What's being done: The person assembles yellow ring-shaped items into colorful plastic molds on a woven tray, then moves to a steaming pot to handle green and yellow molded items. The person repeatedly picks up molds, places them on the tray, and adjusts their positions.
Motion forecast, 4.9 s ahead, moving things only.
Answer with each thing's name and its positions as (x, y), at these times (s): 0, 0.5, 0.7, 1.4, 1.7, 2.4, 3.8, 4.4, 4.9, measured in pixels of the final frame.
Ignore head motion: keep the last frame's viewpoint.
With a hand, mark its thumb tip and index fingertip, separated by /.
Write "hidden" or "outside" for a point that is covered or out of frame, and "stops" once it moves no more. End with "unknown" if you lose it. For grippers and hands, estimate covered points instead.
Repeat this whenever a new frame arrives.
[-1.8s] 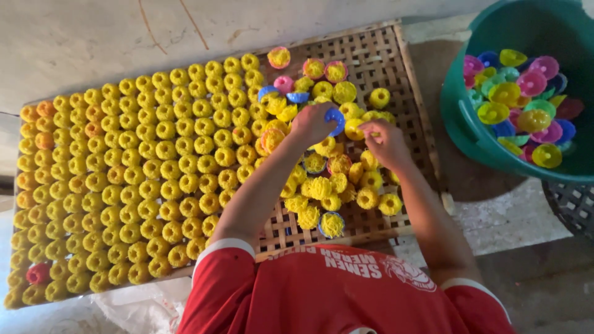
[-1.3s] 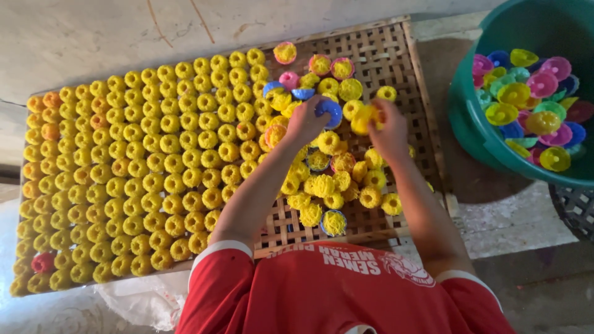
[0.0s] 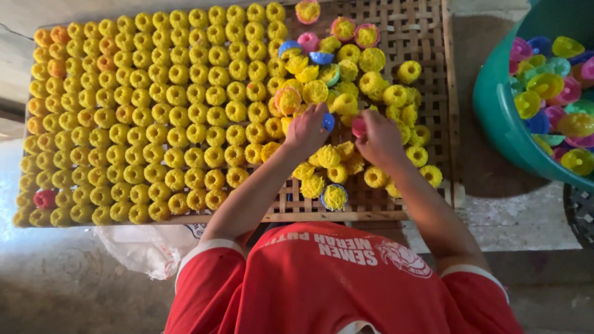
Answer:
blue plastic mold: (328, 122) (336, 118) (353, 121) hidden hidden hidden hidden hidden hidden
pink plastic mold: (358, 127) (367, 130) (373, 125) hidden hidden hidden hidden hidden hidden
blue plastic mold: (334, 197) (334, 197) (334, 197) (334, 198) (333, 199) (355, 168) hidden hidden hidden
yellow plastic mold: hidden hidden hidden (296, 135) (296, 135) (296, 135) (317, 134) hidden hidden
left hand: (328, 132)/(326, 113) (331, 123)/(334, 103) (353, 131)/(356, 107) (342, 212)/(354, 188) (333, 198)/(334, 179) (297, 167)/(304, 146) (280, 180)/(278, 158) (301, 177)/(299, 164) (301, 175)/(295, 165)
right hand: (362, 135)/(361, 117) (375, 131)/(369, 115) (381, 129)/(375, 109) (371, 199)/(364, 183) (337, 208)/(335, 187) (364, 168)/(354, 155) (323, 133)/(338, 120) (545, 131)/(541, 126) (337, 155)/(347, 151)

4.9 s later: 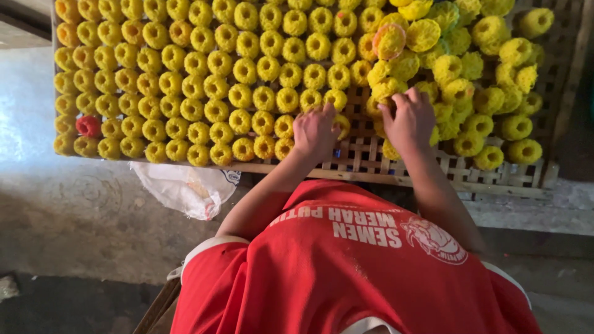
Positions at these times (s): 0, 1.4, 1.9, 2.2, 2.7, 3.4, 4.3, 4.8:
yellow dough ring: (340, 126) (338, 147) (340, 143) (340, 143) (340, 143) hidden hidden hidden
yellow dough ring: hidden (390, 121) (348, 172) (338, 162) stops
left hand: (337, 126)/(331, 114) (328, 159)/(332, 151) (332, 155)/(338, 144) (331, 156)/(334, 143) (335, 134)/(338, 124) (361, 125)/(363, 103) (357, 115)/(355, 99) (342, 115)/(344, 105)
right hand: (381, 105)/(393, 101) (384, 129)/(389, 109) (349, 172)/(348, 157) (361, 136)/(366, 122) (386, 100)/(393, 92) (399, 94)/(403, 87) (373, 84)/(380, 72) (437, 122)/(430, 106)

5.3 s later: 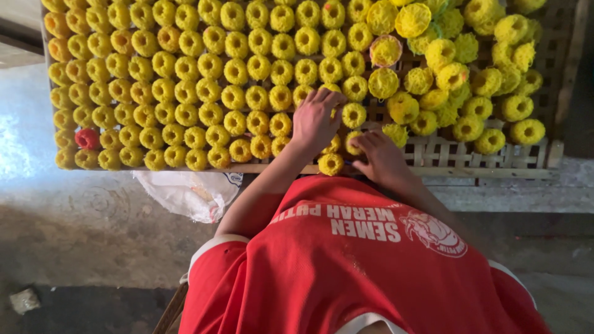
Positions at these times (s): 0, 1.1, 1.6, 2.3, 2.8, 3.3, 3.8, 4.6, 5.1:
yellow dough ring: (403, 108) (400, 124) (357, 159) (357, 159) hidden hidden hidden hidden hidden
left hand: (340, 112)/(342, 103) (358, 140)/(351, 122) (348, 125)/(344, 119) (367, 85)/(360, 59) outside outside outside outside outside
right hand: (356, 156)/(360, 137) (403, 130)/(411, 118) (378, 125)/(384, 112) (381, 16)/outside outside outside outside outside outside

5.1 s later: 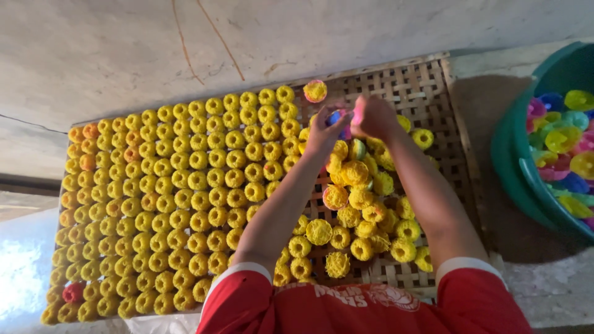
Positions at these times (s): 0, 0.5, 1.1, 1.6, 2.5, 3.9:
blue plastic mold: (336, 120) (486, 115) hidden hidden hidden hidden
pink plastic mold: (316, 91) (316, 91) (316, 91) (316, 91) (316, 91) (369, 108)
magenta plastic mold: hidden hidden (319, 162) (336, 155) (367, 142) hidden
mint green plastic mold: (358, 149) hidden hidden (381, 148) hidden hidden
yellow plastic mold: (398, 130) (398, 130) (398, 130) (398, 130) (398, 130) (422, 138)
left hand: (348, 116)/(343, 108) (362, 138)/(369, 120) (324, 169)/(322, 161) (337, 134)/(338, 125) (371, 116)/(373, 106) (370, 112)/(375, 100)
right hand: (348, 124)/(358, 107) (470, 130)/(493, 108) (364, 163)/(347, 150) (386, 151)/(378, 133) unknown

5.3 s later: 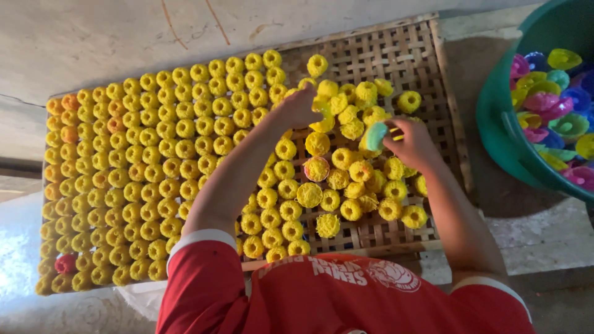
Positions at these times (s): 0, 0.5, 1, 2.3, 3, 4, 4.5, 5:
mint green plastic mold: (376, 136) (406, 129) hidden hidden hidden hidden hidden hidden
yellow plastic mold: (321, 121) (392, 107) hidden hidden hidden hidden hidden hidden
yellow dough ring: (317, 65) (317, 65) (317, 65) (317, 65) (317, 65) (317, 65) (281, 39) (289, 42)
yellow dough ring: hidden hidden hidden hidden hidden hidden (315, 60) (315, 37)
left hand: (319, 118)/(317, 94) (392, 121)/(395, 95) (307, 163)/(322, 145) (315, 129)/(320, 106) (321, 135)/(323, 111) (297, 103)/(298, 82) (297, 67)/(293, 48) (293, 54)/(288, 44)
right hand: (384, 139)/(382, 123) (418, 129)/(420, 108) (392, 127)/(396, 108) (539, 89)/(528, 76) (323, 175)/(320, 155) unknown

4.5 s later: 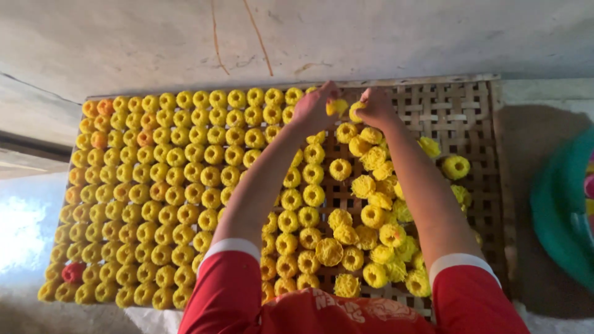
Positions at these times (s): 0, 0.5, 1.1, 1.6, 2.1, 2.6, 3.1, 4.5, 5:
yellow dough ring: (336, 108) (337, 98) (334, 88) stops
yellow dough ring: (357, 111) (363, 77) (361, 77) (373, 66) stops
yellow dough ring: hidden hidden hidden (404, 62) (393, 68) (401, 57) stops
yellow dough ring: hidden hidden (343, 133) (340, 117) (342, 105) (352, 86) (352, 86) (352, 86) hidden
yellow dough ring: hidden hidden hidden hidden (390, 146) (385, 119) (394, 86) (415, 76) (415, 76)
yellow dough ring: hidden hidden hidden hidden hidden hidden (403, 143) (402, 134) (429, 99)
yellow dough ring: hidden hidden hidden hidden hidden hidden (367, 140) (373, 133) (371, 109)
left hand: (339, 118)/(338, 99) (334, 100)/(331, 89) (337, 111)/(337, 103) (339, 118)/(333, 104) (334, 107)/(326, 100) (352, 152)/(358, 129) (349, 121)/(353, 106) (359, 140)/(376, 126) (372, 108)/(369, 96)
right hand: (358, 113)/(366, 105) (363, 87)/(371, 81) (363, 104)/(363, 100) (383, 94)/(390, 76) (381, 87)/(384, 79) (392, 119)/(392, 109) (403, 90)/(414, 78) (402, 123)/(403, 116) (437, 97)/(438, 91)

